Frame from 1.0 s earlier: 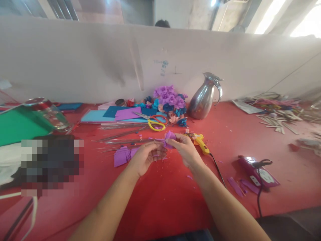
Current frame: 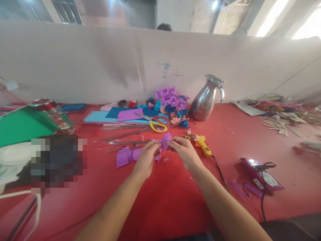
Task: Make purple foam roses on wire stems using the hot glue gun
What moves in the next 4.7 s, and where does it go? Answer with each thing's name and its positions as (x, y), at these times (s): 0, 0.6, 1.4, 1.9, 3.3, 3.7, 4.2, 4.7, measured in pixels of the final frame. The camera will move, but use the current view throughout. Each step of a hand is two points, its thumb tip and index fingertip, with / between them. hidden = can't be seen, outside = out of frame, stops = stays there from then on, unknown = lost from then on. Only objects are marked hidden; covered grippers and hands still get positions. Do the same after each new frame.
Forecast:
purple foam rosebud on a wire stem: (166, 141) (171, 140) (169, 140) (157, 135) (153, 136) (153, 135) (153, 136) (151, 137)
left hand: (162, 145)/(160, 147) (163, 143)/(164, 146) (165, 146)/(164, 147) (158, 139)/(156, 141) (155, 141)/(153, 145) (157, 141)/(156, 139) stops
right hand: (167, 142)/(166, 146) (168, 141)/(167, 145) (165, 144)/(165, 146) (157, 149)/(159, 146) (163, 147)/(161, 147) (163, 146)/(161, 150) (160, 147)/(160, 152) (160, 147)/(161, 154)

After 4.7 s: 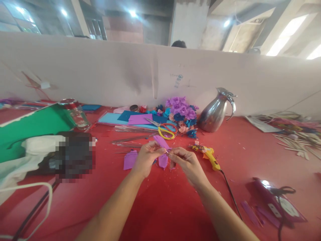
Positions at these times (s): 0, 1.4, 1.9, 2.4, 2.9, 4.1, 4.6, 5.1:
purple foam rosebud on a wire stem: (161, 143) (165, 147) (171, 147) (170, 145) (173, 147) stops
left hand: (168, 150)/(166, 147) (172, 155)/(170, 153) (172, 154)/(173, 152) (169, 150)/(170, 150) (171, 150)/(169, 154) (170, 150)/(168, 153) (171, 151)/(169, 155) (172, 153)/(171, 153)
right hand: (170, 154)/(170, 161) (166, 156)/(165, 160) (165, 156)/(165, 161) (174, 151)/(171, 150) (177, 148)/(176, 148) (179, 153)/(175, 151) (180, 151)/(175, 151) (179, 148)/(176, 151)

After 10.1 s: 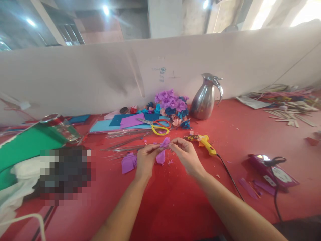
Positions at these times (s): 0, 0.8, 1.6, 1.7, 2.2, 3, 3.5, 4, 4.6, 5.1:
left hand: (164, 147)/(163, 145) (166, 149)/(164, 147) (169, 151)/(166, 151) (170, 151)/(167, 152) (169, 150)/(167, 153) (170, 151)/(168, 151) (164, 149)/(164, 151) (163, 150)/(164, 152) (164, 148)/(164, 149) (170, 151)/(165, 143)
right hand: (169, 144)/(168, 147) (172, 142)/(174, 144) (167, 145)/(167, 143) (167, 145)/(167, 145) (168, 143)/(170, 148) (172, 144)/(170, 144) (171, 144)/(169, 146) (170, 145)/(169, 146) (177, 139)/(174, 142) (169, 144)/(168, 144)

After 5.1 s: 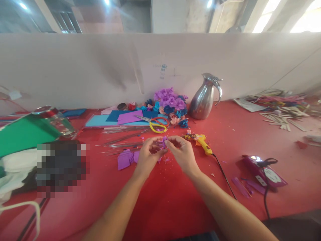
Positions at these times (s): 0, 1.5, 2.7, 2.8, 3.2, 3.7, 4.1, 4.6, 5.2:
left hand: (167, 149)/(162, 141) (159, 145)/(159, 145) (159, 142)/(159, 142) (159, 143)/(158, 138) (157, 145)/(159, 141) (156, 144)/(160, 146) (157, 146)/(160, 147) (159, 144)/(160, 144) (161, 146)/(161, 147)
right hand: (166, 142)/(165, 142) (166, 146)/(165, 145) (166, 146)/(163, 146) (166, 145)/(164, 145) (169, 140)/(169, 140) (168, 145)/(165, 145) (168, 146)/(166, 146) (167, 143)/(165, 141) (170, 137)/(171, 138)

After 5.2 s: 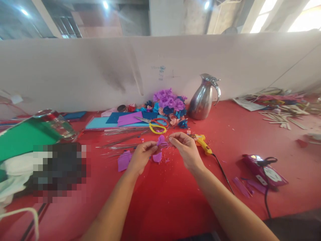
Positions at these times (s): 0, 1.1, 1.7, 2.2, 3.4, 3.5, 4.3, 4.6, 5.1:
purple foam rosebud on a wire stem: (162, 142) (135, 131) (136, 134) (140, 134) (108, 133) (106, 132) (140, 144) stops
left hand: (161, 146)/(161, 147) (140, 138)/(138, 136) (141, 141)/(140, 140) (144, 142)/(143, 142) (109, 135)/(115, 135) (110, 136)/(116, 135) (145, 157)/(146, 155) (145, 155)/(145, 156) (146, 157)/(146, 157)
right hand: (170, 138)/(170, 139) (162, 163)/(160, 160) (163, 162)/(162, 164) (161, 162)/(159, 162) (146, 162)/(145, 164) (147, 161)/(145, 162) (150, 155)/(147, 155) (149, 155)/(147, 154) (148, 157)/(148, 157)

